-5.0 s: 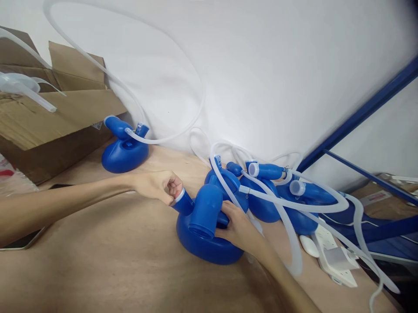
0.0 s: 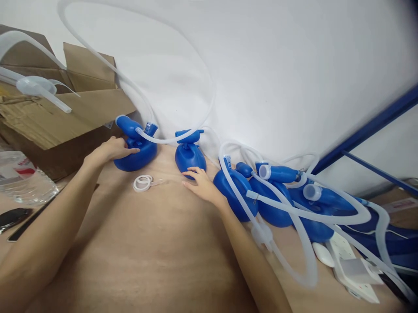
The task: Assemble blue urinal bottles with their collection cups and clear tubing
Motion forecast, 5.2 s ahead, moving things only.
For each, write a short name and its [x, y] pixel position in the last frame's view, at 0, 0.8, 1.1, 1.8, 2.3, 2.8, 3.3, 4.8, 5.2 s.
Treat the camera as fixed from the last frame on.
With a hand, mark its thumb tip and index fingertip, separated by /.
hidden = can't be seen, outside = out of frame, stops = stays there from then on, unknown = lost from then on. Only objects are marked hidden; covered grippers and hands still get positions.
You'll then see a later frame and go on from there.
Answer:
blue urinal bottle with cup: [136, 148] [165, 159] [181, 174] [184, 179] [190, 182] stops
long clear tube with cap: [140, 12] outside outside outside [190, 14] [227, 11] [203, 14] [226, 16] [229, 9]
clear round lid with tab: [118, 121] [149, 142] [162, 155] [168, 155] [168, 164] hidden hidden [145, 194] [145, 194]
white plastic cup ring: hidden [150, 142] [162, 155] [169, 155] [180, 155] [180, 156] [181, 156] [172, 158] [145, 188]
left hand: [140, 147]/[127, 144] [177, 171]/[171, 165] [173, 184]/[167, 185] [168, 146]/[170, 160] [171, 169]/[173, 158] [182, 173]/[182, 169] [182, 172]/[184, 174] [178, 164]/[168, 166] [150, 185]/[151, 184]
right hand: [183, 183]/[181, 175] [177, 173]/[179, 156] [167, 163]/[170, 144] [171, 166]/[181, 150] [181, 167]/[189, 151] [181, 167]/[188, 151] [180, 167]/[187, 152] [180, 174]/[185, 155] [182, 173]/[187, 155]

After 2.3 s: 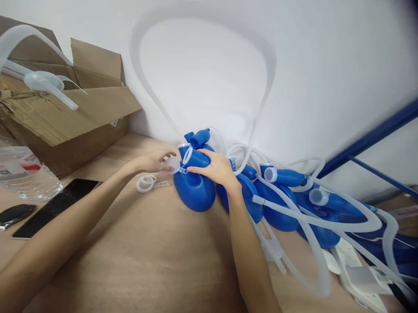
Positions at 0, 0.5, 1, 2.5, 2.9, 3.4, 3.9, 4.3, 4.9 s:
blue urinal bottle with cup: [195, 183] [195, 184] [195, 184] [195, 184] [195, 184] [196, 185] [199, 192] stops
long clear tube with cap: [202, 10] [241, 8] [215, 11] [239, 13] [243, 7] [300, 21] [316, 21] [309, 19] [212, 20]
clear round lid with tab: [173, 163] hidden hidden [150, 195] stops
white plastic cup ring: [187, 155] [188, 157] [188, 157] [184, 160] [151, 187] [156, 193] stops
left hand: [175, 169]/[178, 158] [187, 174]/[186, 169] [187, 172]/[188, 175] [185, 164]/[174, 166] [154, 185]/[154, 184] [188, 157]/[196, 153] [189, 158]/[187, 163] [193, 161]/[188, 166] [188, 155]/[180, 151]
right hand: [187, 167]/[194, 151] [186, 167]/[193, 151] [185, 167]/[192, 152] [186, 174]/[190, 155] [187, 174]/[192, 155] [193, 192]/[190, 171] [196, 193]/[195, 175] [195, 192]/[192, 173] [195, 193]/[198, 179]

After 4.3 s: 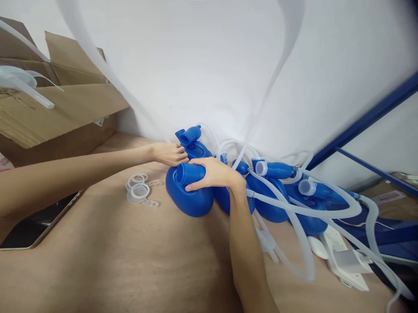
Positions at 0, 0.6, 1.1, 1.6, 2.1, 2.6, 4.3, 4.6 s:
blue urinal bottle with cup: [189, 189] [190, 190] [190, 190] [191, 190] [192, 192] [195, 195] [193, 200] [193, 200]
long clear tube with cap: [291, 9] [195, 10] [268, 5] outside outside [201, 71] [202, 89] [202, 90]
white plastic neck ring: hidden hidden hidden hidden [172, 152] [175, 152] hidden [148, 177]
left hand: [184, 158]/[179, 164] [179, 153]/[171, 148] [179, 149]/[168, 153] [178, 147]/[168, 153] [173, 142]/[164, 146] [179, 145]/[171, 154] [160, 190]/[166, 177] [162, 172]/[162, 171]
right hand: [185, 189]/[182, 171] [184, 190]/[188, 176] [184, 188]/[189, 176] [183, 187]/[186, 173] [184, 191]/[191, 178] [187, 193]/[194, 181] [190, 200]/[189, 181] [199, 204]/[198, 164]

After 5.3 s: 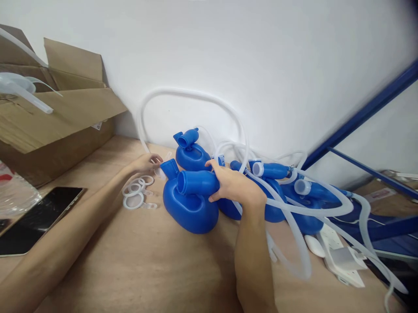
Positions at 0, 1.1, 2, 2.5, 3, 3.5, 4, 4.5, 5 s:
blue urinal bottle with cup: [191, 200] [197, 204] [195, 204] [201, 203] [201, 204] [202, 204] [196, 202] [200, 209] [189, 183]
long clear tube with cap: [193, 94] [208, 100] [209, 102] [204, 104] [203, 103] [202, 102] [198, 105] [199, 108] [199, 116]
left hand: [165, 165]/[163, 164] [188, 204]/[198, 185] [190, 196]/[194, 180] [198, 196]/[203, 170] [201, 195]/[188, 178] [205, 196]/[184, 178] [187, 191]/[174, 168] [205, 175]/[196, 165] [196, 154]/[184, 136]
right hand: [212, 200]/[205, 168] [213, 182]/[216, 194] [221, 179]/[213, 174] [205, 188]/[205, 179] [199, 185]/[219, 191] [195, 188]/[224, 193] [206, 184]/[220, 188] [196, 205]/[213, 199] [227, 190]/[211, 179]

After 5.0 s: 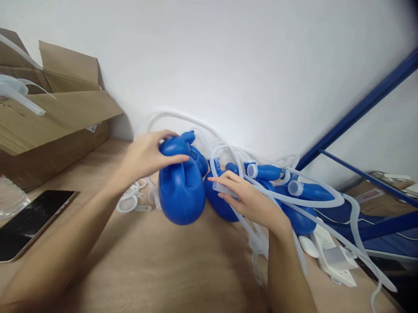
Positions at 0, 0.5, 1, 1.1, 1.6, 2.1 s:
blue urinal bottle with cup: [181, 184] [109, 151] [120, 158] [120, 157] stops
left hand: [189, 156]/[178, 139] [120, 126]/[102, 112] [133, 134]/[129, 122] [135, 134]/[130, 121] [189, 179]/[198, 169] [214, 191]/[211, 184]
right hand: [220, 192]/[205, 181] [220, 182]/[217, 169] [221, 185]/[213, 157] [218, 188]/[208, 161] [213, 190]/[207, 169] [206, 194]/[202, 171]

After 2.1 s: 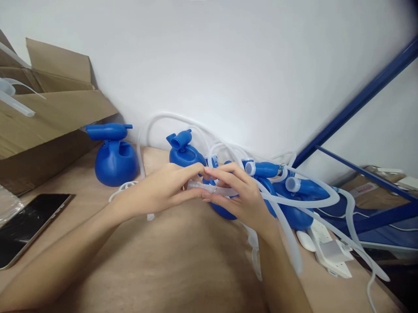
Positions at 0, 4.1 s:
right hand: [204, 193]/[200, 170] [182, 171]/[195, 155]

